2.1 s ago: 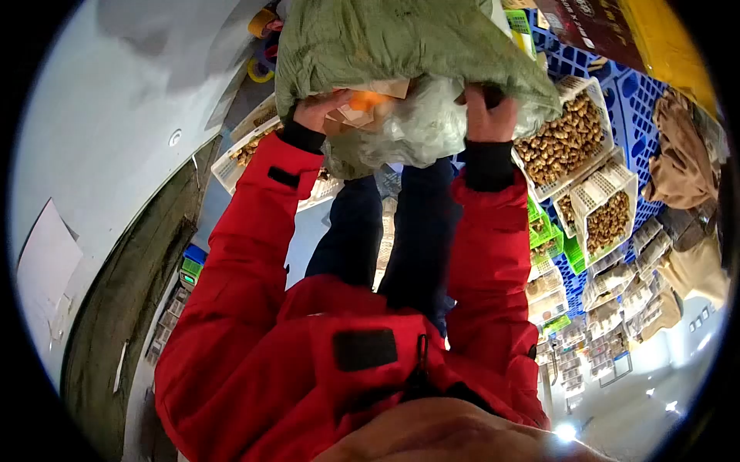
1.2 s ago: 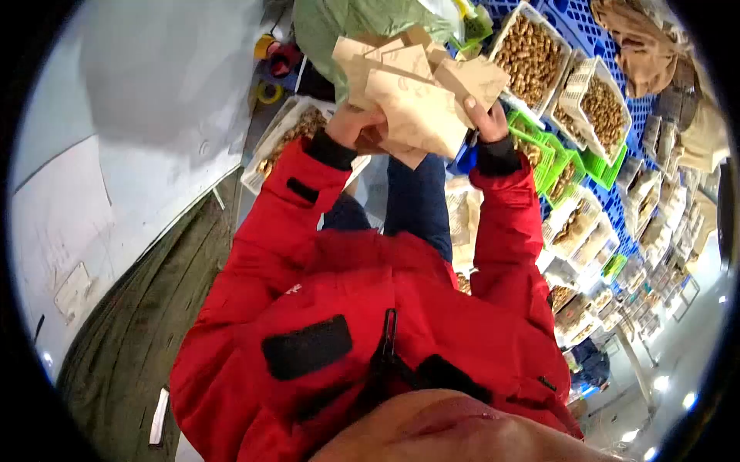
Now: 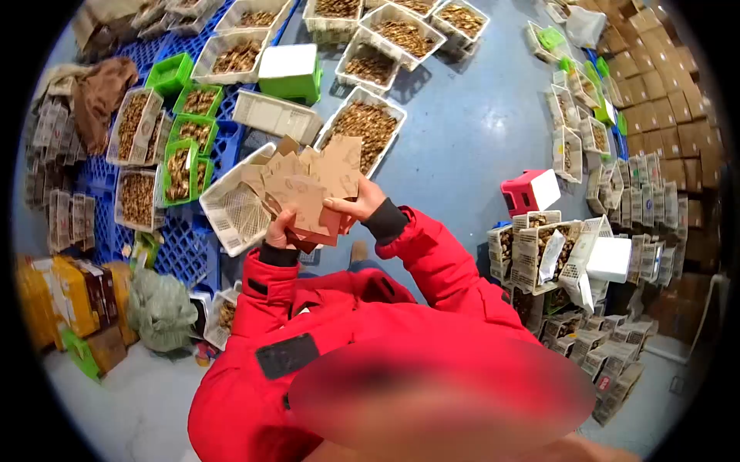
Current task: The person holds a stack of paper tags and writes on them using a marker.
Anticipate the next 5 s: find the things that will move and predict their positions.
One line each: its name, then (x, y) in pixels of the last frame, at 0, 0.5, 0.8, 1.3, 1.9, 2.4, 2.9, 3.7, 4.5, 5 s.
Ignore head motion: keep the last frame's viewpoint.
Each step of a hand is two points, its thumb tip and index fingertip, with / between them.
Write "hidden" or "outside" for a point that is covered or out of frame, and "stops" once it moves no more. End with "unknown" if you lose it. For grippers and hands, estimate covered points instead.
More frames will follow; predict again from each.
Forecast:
stack of brown paper tags: (308, 188) (437, 75) (487, 30) (534, 15) outside outside outside outside outside outside
black marker: hidden hidden hidden hidden (570, 24) outside outside outside hidden hidden
left hand: (288, 209)/(306, 195) (420, 83)/(430, 84) (475, 29)/(483, 38) (530, 17)/(531, 22) outside outside outside outside outside outside
right hand: (330, 203)/(334, 174) (449, 100)/(448, 88) (521, 37)/(519, 34) (548, 15)/(546, 15) (571, 16)/(567, 17) outside outside outside outside outside

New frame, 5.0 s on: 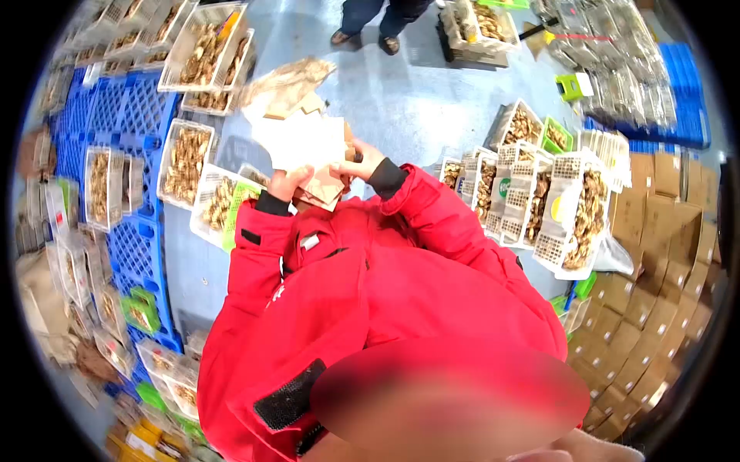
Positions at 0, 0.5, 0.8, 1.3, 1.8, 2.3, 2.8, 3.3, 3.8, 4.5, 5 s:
stack of brown paper tags: (305, 148) (340, 99) (365, 77) (391, 78) (406, 29) (448, 4) outside outside outside outside outside
black marker: hidden hidden (420, 72) (415, 60) (444, 34) (473, 19) (498, 3) outside outside outside outside
left hand: (308, 170)/(306, 153) (340, 111)/(339, 94) (364, 82)/(360, 70) (402, 64)/(398, 58) (385, 18)/(383, 12) outside outside outside outside outside outside
right hand: (335, 168)/(333, 153) (364, 115)/(365, 107) (407, 70)/(407, 59) (401, 59)/(397, 57) (430, 18)/(431, 28) (465, 11)/(458, 13) outside outside outside outside outside

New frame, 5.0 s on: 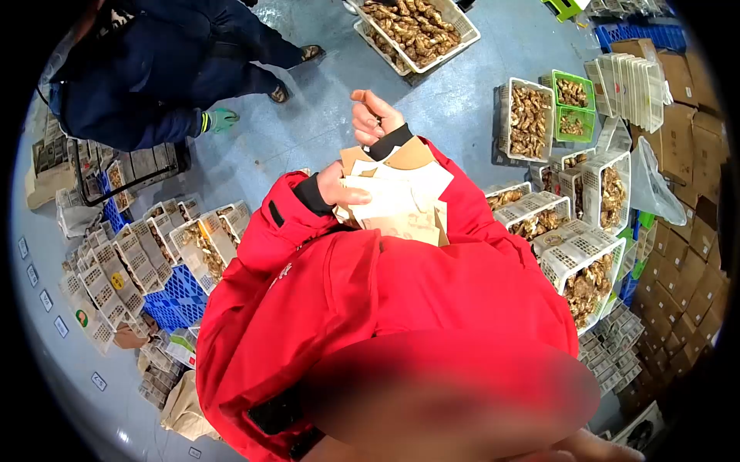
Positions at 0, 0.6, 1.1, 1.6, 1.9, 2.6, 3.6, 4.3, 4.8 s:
stack of brown paper tags: (395, 193) (385, 209) (369, 180) (364, 176) (366, 170) (366, 175) (361, 173) (363, 169) (357, 169)
black marker: (377, 122) (383, 124) (413, 142) (397, 160) (399, 168) (403, 195) (392, 193) (399, 191) (388, 186)
left hand: (365, 198)/(385, 173) (354, 222)/(380, 189) (355, 179)/(362, 161) (355, 173)/(367, 152) (356, 172)/(366, 139) (355, 164)/(359, 148) (346, 164)/(351, 150) (348, 162)/(351, 147) (341, 163)/(344, 149)
right hand: (371, 94)/(357, 99) (423, 73)/(415, 84) (476, 119)/(412, 127) (413, 154)/(401, 150) (400, 162)/(395, 157) (378, 187)/(383, 183) (370, 185)/(373, 172) (378, 180)/(377, 181) (367, 175)/(365, 174)

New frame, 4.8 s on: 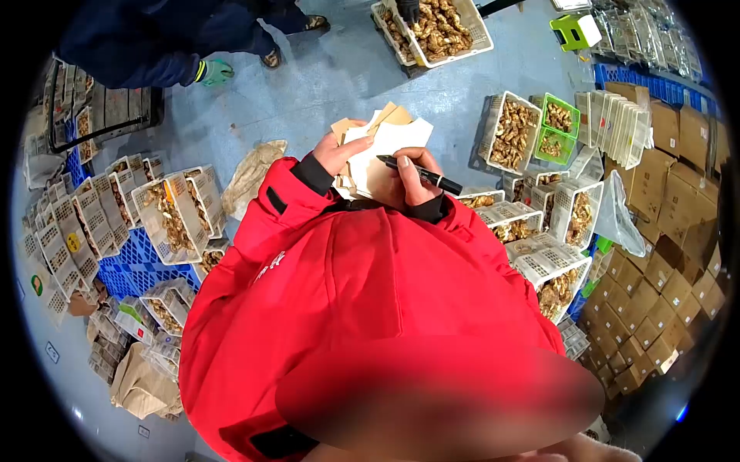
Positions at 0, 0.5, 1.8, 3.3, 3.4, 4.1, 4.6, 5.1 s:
stack of brown paper tags: (380, 150) (380, 151) (384, 156) (371, 161) stops
black marker: (421, 174) (420, 173) (432, 186) (411, 190) (406, 194) (404, 199) (399, 201) (398, 194)
left hand: (366, 142)/(370, 127) (367, 140)/(367, 127) (369, 147)/(370, 131) (359, 153)/(360, 137) (359, 156)/(359, 141) (354, 160)/(353, 143) stops
right hand: (402, 160)/(398, 158) (401, 158)/(398, 157) (407, 178)/(406, 173) (390, 177)/(386, 175) (387, 179)/(386, 168) (385, 184)/(389, 172) (377, 190)/(382, 180) (371, 179)/(379, 176)

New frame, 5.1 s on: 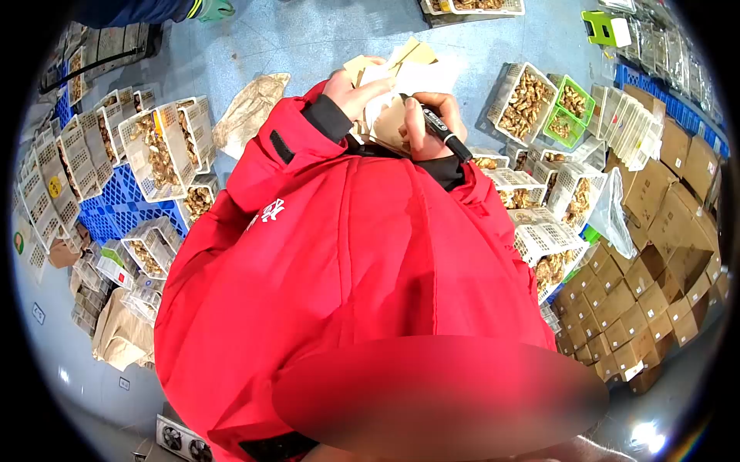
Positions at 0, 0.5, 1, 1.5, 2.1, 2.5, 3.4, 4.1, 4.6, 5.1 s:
stack of brown paper tags: (401, 90) (401, 88) (406, 85) (407, 81) (407, 81) (407, 79) (423, 97) (466, 56) (412, 51) (430, 41)
black marker: (437, 127) (441, 129) (455, 132) (453, 121) (457, 124) (454, 120) (506, 72) (470, 23) (446, 6) outside
left hand: (390, 82)/(388, 69) (391, 80)/(389, 65) (395, 77)/(392, 62) (396, 75)/(393, 59) (396, 72)/(396, 59) (397, 72)/(395, 58) (400, 89)/(405, 62) (459, 47)/(450, 36) outside outside
right hand: (408, 105)/(417, 103) (415, 108)/(423, 109) (432, 110)/(437, 111) (431, 100)/(439, 98) (434, 101)/(442, 101) (431, 100)/(435, 99) (501, 58)/(497, 52) (465, 17)/(463, 17) (444, 5)/(444, 7) outside

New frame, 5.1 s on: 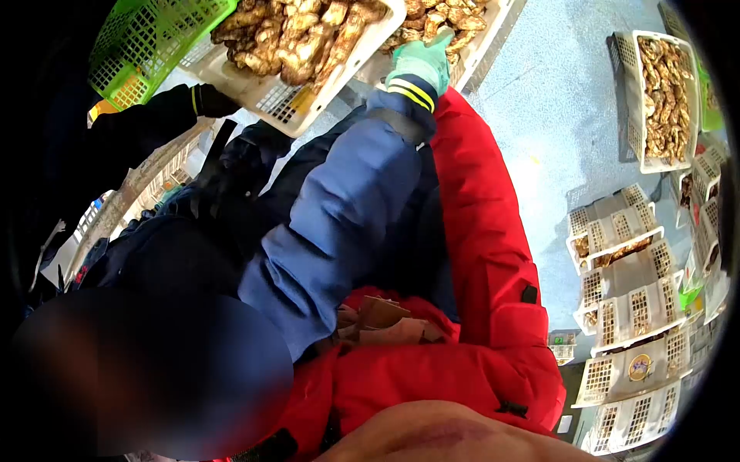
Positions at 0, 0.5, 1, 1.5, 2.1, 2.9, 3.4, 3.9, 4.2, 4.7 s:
stack of brown paper tags: (385, 322) (389, 324) (394, 324) (384, 317) (381, 349) (335, 424) (298, 434) (302, 421) (280, 415) (295, 397)
black marker: (417, 68) (394, 59) (385, 88) (401, 98) (436, 105) outside outside outside outside (337, 461)
left hand: (436, 64)/(449, 34) (316, 151)/(317, 135) (310, 195)/(314, 178) (351, 301)/(352, 280) (355, 368)/(357, 338) (310, 412)/(299, 399) (287, 426)/(278, 411) (285, 420)/(279, 400) (271, 419)/(257, 395) (281, 398)/(270, 374)
right hand: (416, 61)/(418, 58) (406, 48)/(408, 41) (393, 73)/(396, 73) (412, 97)/(410, 87) (414, 107)/(435, 107) outside outside outside outside (318, 447)/(325, 446)

